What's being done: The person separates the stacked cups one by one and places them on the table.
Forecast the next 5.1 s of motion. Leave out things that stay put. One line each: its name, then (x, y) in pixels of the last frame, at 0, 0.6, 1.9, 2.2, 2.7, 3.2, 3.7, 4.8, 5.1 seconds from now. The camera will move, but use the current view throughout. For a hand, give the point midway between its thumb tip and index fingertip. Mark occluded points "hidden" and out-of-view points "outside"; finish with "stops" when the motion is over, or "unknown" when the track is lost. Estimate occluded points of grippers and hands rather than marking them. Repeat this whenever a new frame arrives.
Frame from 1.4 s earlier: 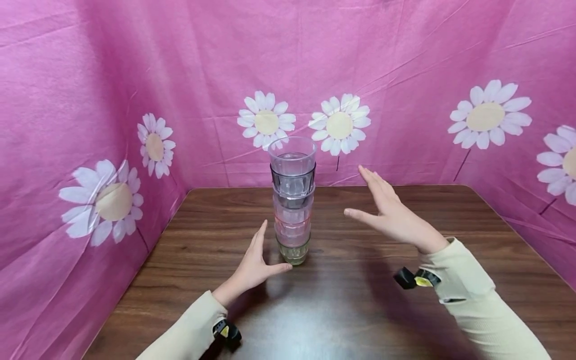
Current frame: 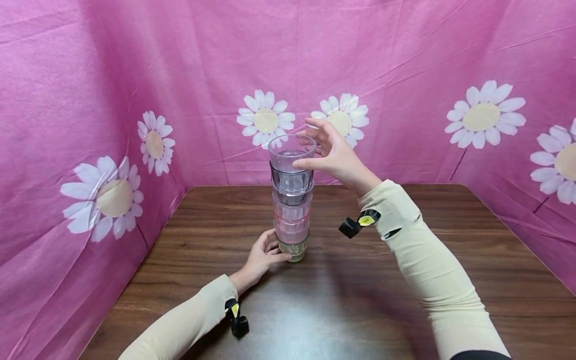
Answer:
clear faceted cup: (292, 156) (294, 149) (333, 127) (342, 134) (355, 153) (365, 172) (381, 186) (431, 201) (443, 204)
right hand: (307, 139) (308, 130) (351, 110) (359, 119) (371, 140) (380, 162) (396, 177) (447, 192) (461, 196)

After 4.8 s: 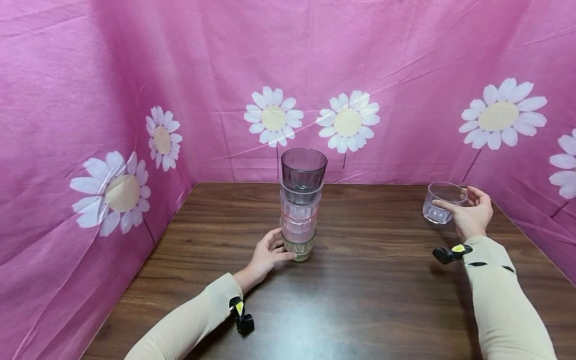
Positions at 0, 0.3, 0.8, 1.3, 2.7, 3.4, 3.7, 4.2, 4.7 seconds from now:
clear faceted cup: (443, 203) (456, 207) (467, 210) stops
right hand: (461, 194) (475, 199) (487, 201) (488, 200) (400, 164) (342, 169) (328, 165) (323, 166) (322, 166)

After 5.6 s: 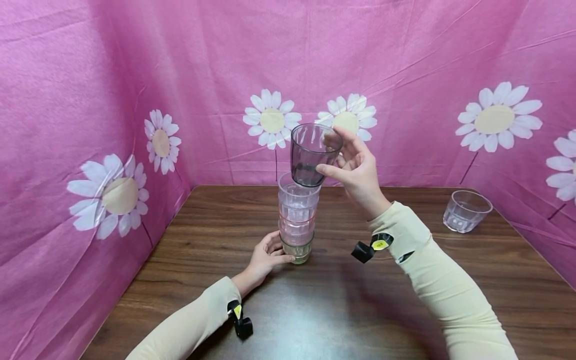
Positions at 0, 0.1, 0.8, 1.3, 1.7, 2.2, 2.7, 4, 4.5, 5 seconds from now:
dark gray translucent cup: (314, 155) (318, 152) (344, 150) (361, 164) (368, 177) (376, 192) (389, 202) (421, 209) stops
right hand: (333, 148) (338, 145) (366, 144) (381, 159) (388, 173) (395, 188) (407, 197) (438, 211) stops

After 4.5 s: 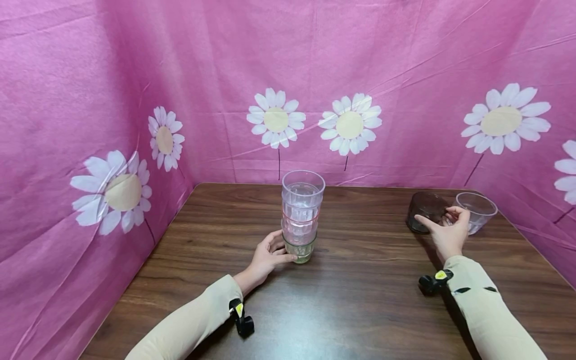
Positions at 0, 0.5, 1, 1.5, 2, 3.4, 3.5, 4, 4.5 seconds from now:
right hand: (441, 213) (442, 214) (444, 202) (423, 194) (392, 191) (321, 185) (320, 184) stops

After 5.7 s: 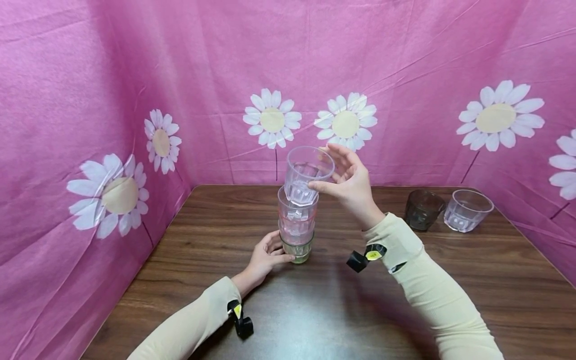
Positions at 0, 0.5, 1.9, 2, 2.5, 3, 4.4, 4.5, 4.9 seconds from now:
clear faceted cup: (307, 176) (323, 167) (345, 195) (346, 198) (355, 207) (366, 209) (377, 210) stops
right hand: (326, 165) (344, 157) (365, 189) (365, 192) (372, 200) (383, 204) (393, 205) stops

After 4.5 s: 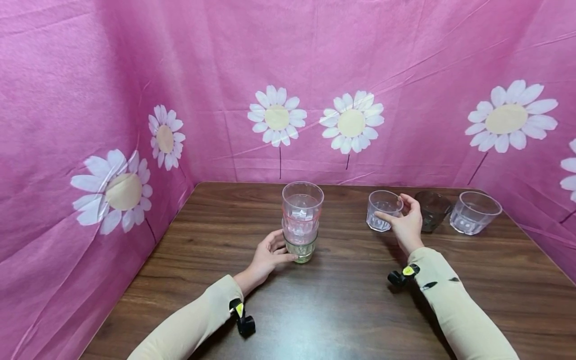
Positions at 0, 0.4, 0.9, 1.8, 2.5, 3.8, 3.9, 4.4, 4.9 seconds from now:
right hand: (398, 205) (398, 203) (398, 189) (344, 191) (315, 199) (315, 199) (315, 199) (317, 198) (312, 201)

